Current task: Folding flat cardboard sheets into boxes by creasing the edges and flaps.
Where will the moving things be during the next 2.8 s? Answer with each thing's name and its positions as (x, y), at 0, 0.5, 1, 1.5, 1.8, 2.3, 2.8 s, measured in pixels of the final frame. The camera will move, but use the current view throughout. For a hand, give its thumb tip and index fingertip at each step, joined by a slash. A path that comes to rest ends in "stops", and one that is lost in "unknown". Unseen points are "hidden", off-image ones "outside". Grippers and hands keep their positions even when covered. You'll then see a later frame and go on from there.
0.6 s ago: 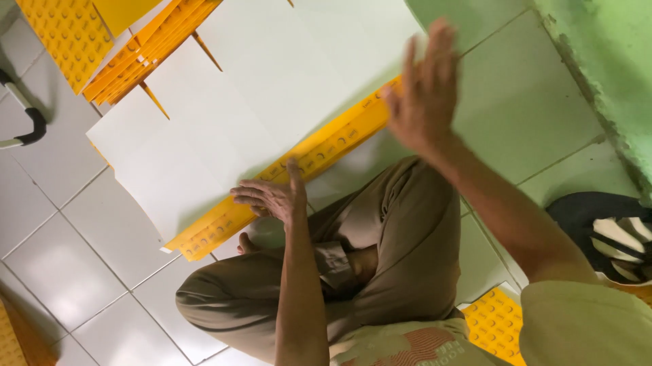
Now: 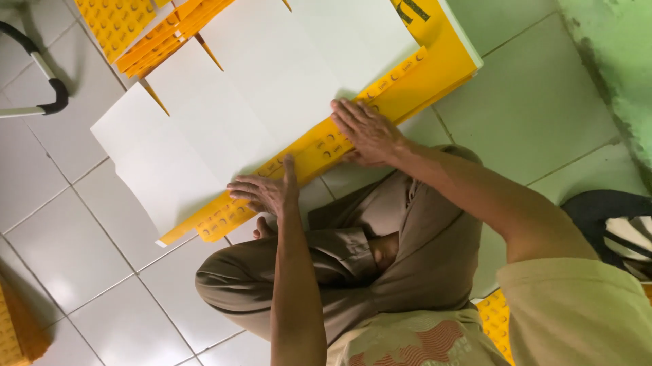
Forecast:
white cardboard box blank with yellow printed edge: (263, 110) (262, 106) (298, 86) (286, 88) (278, 96) (288, 85) (299, 84)
left hand: (291, 154)/(240, 175) (290, 156)/(238, 177) (322, 153)/(269, 155) (301, 189)/(252, 168) (261, 219)/(197, 198) (220, 222)/(176, 210) (272, 198)/(251, 172)
right hand: (341, 160)/(333, 113) (439, 113)/(425, 52) (328, 174)/(309, 143) (338, 173)/(306, 133) (339, 172)/(303, 135) (315, 182)/(306, 130) (288, 194)/(270, 165)

